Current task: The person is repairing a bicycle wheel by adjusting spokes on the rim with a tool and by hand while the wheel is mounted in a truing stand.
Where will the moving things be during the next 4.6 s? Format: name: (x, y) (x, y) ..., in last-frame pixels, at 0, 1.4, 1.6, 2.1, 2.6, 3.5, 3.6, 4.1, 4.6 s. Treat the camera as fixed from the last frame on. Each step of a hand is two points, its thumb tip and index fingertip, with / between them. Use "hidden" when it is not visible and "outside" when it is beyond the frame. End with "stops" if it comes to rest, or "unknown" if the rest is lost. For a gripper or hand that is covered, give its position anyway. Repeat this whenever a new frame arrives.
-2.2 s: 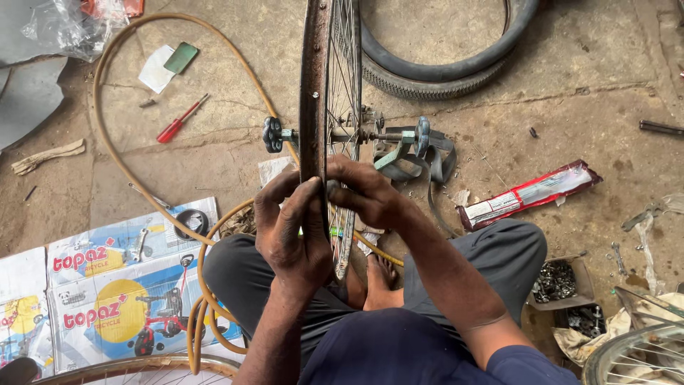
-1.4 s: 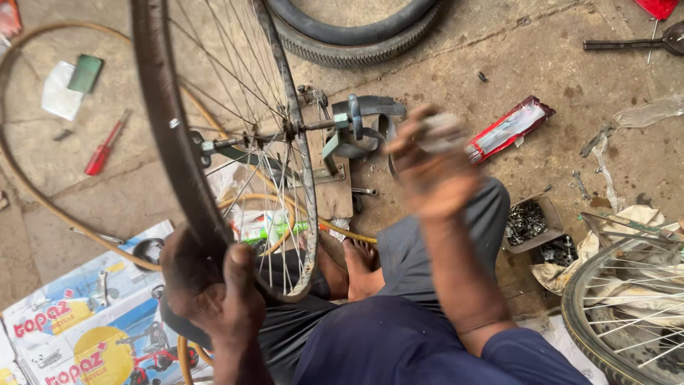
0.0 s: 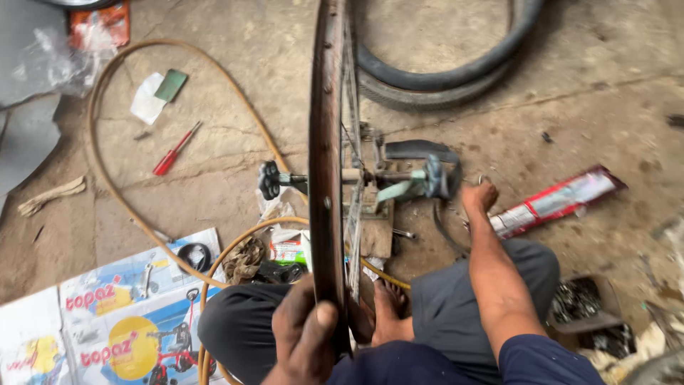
rusty spoked bicycle wheel without tire: (336, 173) (297, 248) (295, 249) (305, 242) (301, 253) (304, 270) (305, 264) (319, 215) (327, 223)
round silver spoke wrench: (481, 181) (352, 328) (350, 336) (366, 324) outside hidden hidden hidden hidden
left hand: (324, 312)/(344, 291) (328, 278)/(367, 279) (326, 281)/(362, 283) (341, 282)/(370, 287) (311, 267)/(353, 250) (308, 265)/(342, 250) (322, 269)/(351, 255) (359, 310)/(393, 316) (339, 316)/(374, 313)
right hand: (468, 178)/(475, 183) (323, 320)/(328, 312) (326, 325)/(328, 316) (340, 322)/(345, 310) (385, 374)/(374, 375) (374, 299)/(380, 291) (374, 300)/(379, 292) (377, 289)/(378, 284) (426, 273)/(428, 266)

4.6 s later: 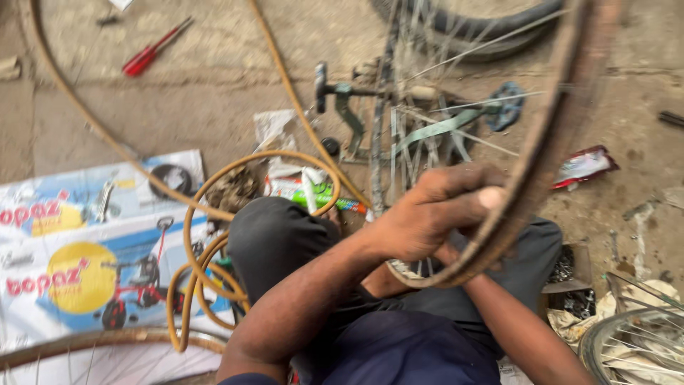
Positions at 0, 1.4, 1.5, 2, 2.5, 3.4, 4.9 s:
rusty spoked bicycle wheel without tire: (481, 107) (453, 120) (456, 123) (453, 136) (457, 134) (441, 100) (437, 71)
round silver spoke wrench: hidden (525, 192) (526, 187) (494, 212) (486, 209) (481, 151) (424, 169)
left hand: (493, 198)/(512, 203) (497, 143)/(508, 155) (496, 139)/(506, 154) (471, 162)/(496, 143) (461, 175)/(489, 156) (432, 197)/(431, 168) (447, 186)/(438, 163)
right hand: (434, 216)/(435, 210) (519, 197)/(503, 180) (525, 191)/(504, 173) (497, 209)/(496, 209) (477, 212)/(478, 198) (478, 166)/(470, 158) (419, 173)/(414, 147)

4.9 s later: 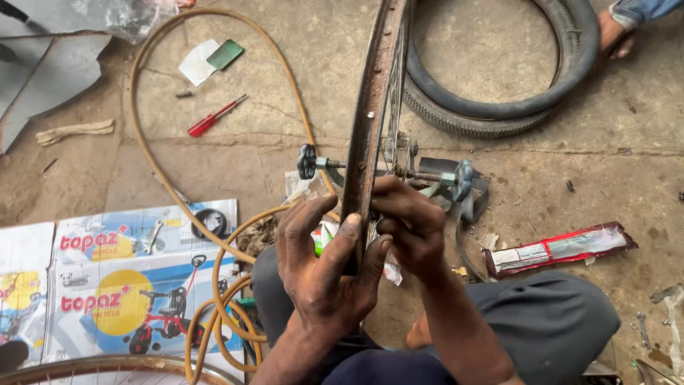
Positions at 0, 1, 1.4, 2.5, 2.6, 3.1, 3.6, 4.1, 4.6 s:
rusty spoked bicycle wheel without tire: (376, 134) (378, 142) (376, 146) (376, 149) (376, 148) (376, 145) (376, 141) (370, 145) (376, 147)
left hand: (385, 235)/(355, 212) (381, 235)/(358, 214) (376, 236)/(354, 214) (376, 239)/(357, 216) (378, 239)/(358, 216) (377, 240)/(358, 217) (380, 241)/(360, 217) (374, 243)/(356, 222) (376, 246)/(357, 222)
right hand: (371, 220)/(368, 197) (376, 236)/(375, 198) (345, 231)/(340, 204) (366, 243)/(363, 216) (362, 238)/(365, 209) (365, 244)/(366, 211) (353, 231)/(350, 194) (348, 236)/(349, 210) (380, 238)/(379, 215)

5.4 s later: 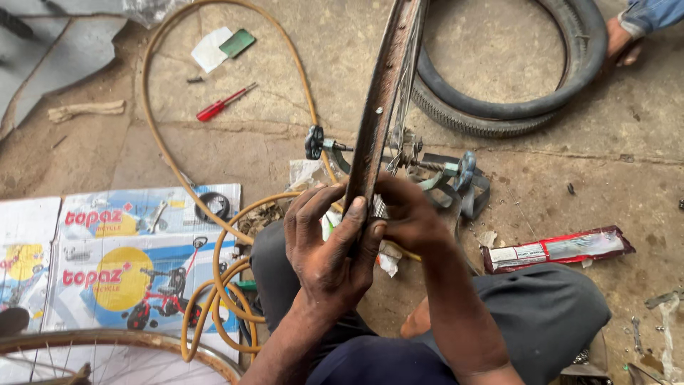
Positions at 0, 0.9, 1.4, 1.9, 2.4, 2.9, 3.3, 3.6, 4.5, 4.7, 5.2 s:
rusty spoked bicycle wheel without tire: (385, 126) (388, 131) (391, 130) (389, 127) (393, 128) (391, 131) (390, 129) (389, 129) (393, 120) (407, 122) (388, 125)
round silver spoke wrench: (378, 207) hidden hidden (387, 186) (390, 192) (389, 200) (385, 205) (382, 200) hidden hidden hidden
left hand: (381, 222)/(363, 196) (396, 208)/(377, 186) (398, 210)/(381, 191) (392, 210)/(373, 190) (393, 214)/(375, 194) (391, 221)/(370, 202) (387, 218)/(367, 199) (392, 218)/(371, 198) (383, 213)/(371, 196) (397, 209)/(383, 188) (410, 200)/(391, 178)
right hand: (360, 221)/(354, 191) (361, 188)/(361, 170) (364, 181)/(372, 162) (363, 193)/(365, 166) (362, 198)/(370, 168) (369, 211)/(377, 170) (379, 216)/(380, 194) (346, 191)/(360, 173) (376, 195)/(384, 189) (417, 168)/(409, 160) (400, 175)/(374, 151)

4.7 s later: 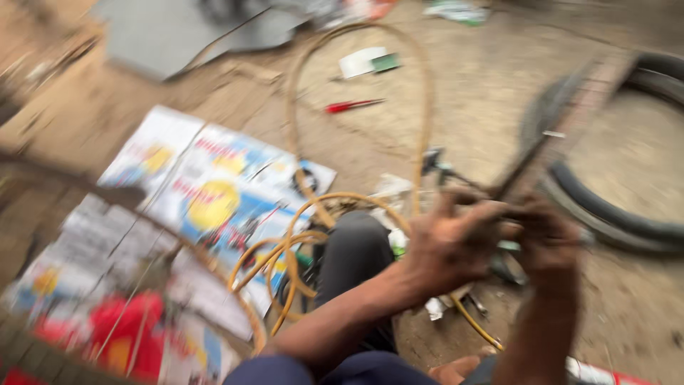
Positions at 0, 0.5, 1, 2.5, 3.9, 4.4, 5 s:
rusty spoked bicycle wheel without tire: (540, 166) (523, 160) (529, 156) (557, 151) (525, 213) (515, 220) (491, 217)
left hand: (501, 234)/(501, 208) (517, 231)/(505, 206) (522, 233)/(511, 204) (558, 211)/(529, 166) (425, 300)/(418, 293) (423, 316)/(440, 307) (452, 306)/(454, 273)
right hand: (520, 216)/(516, 205) (511, 209)/(491, 180) (499, 178)/(523, 190) (547, 171)/(555, 183) (415, 328)/(427, 341) (435, 341)/(447, 337) (441, 309)/(442, 297)

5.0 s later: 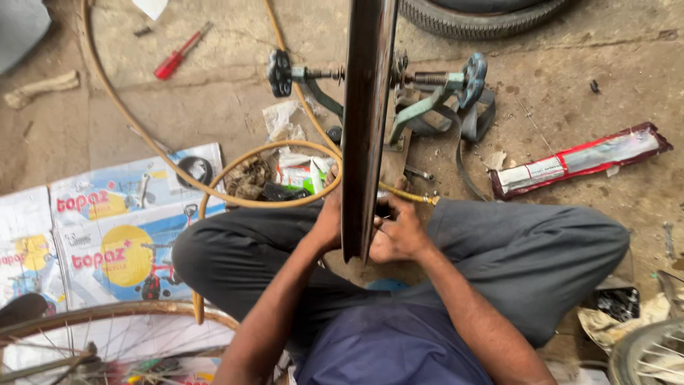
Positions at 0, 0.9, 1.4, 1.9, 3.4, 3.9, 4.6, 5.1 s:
rusty spoked bicycle wheel without tire: (368, 107) (359, 109) (353, 111) (389, 104) (350, 95) (363, 86) (361, 90) (357, 79)
left hand: (377, 218)/(364, 184) (360, 206)/(355, 197) (370, 216)/(372, 208) (362, 227)/(367, 226) (372, 222)/(367, 220) (346, 228)/(369, 223) (340, 169)/(340, 156) (360, 140)/(338, 88)
right hand: (377, 219)/(373, 208) (369, 210)/(366, 201) (375, 210)/(369, 201) (368, 249)/(361, 232) (364, 234)/(363, 229) (360, 270)/(355, 249) (368, 204)/(372, 195) (416, 170)/(418, 147)

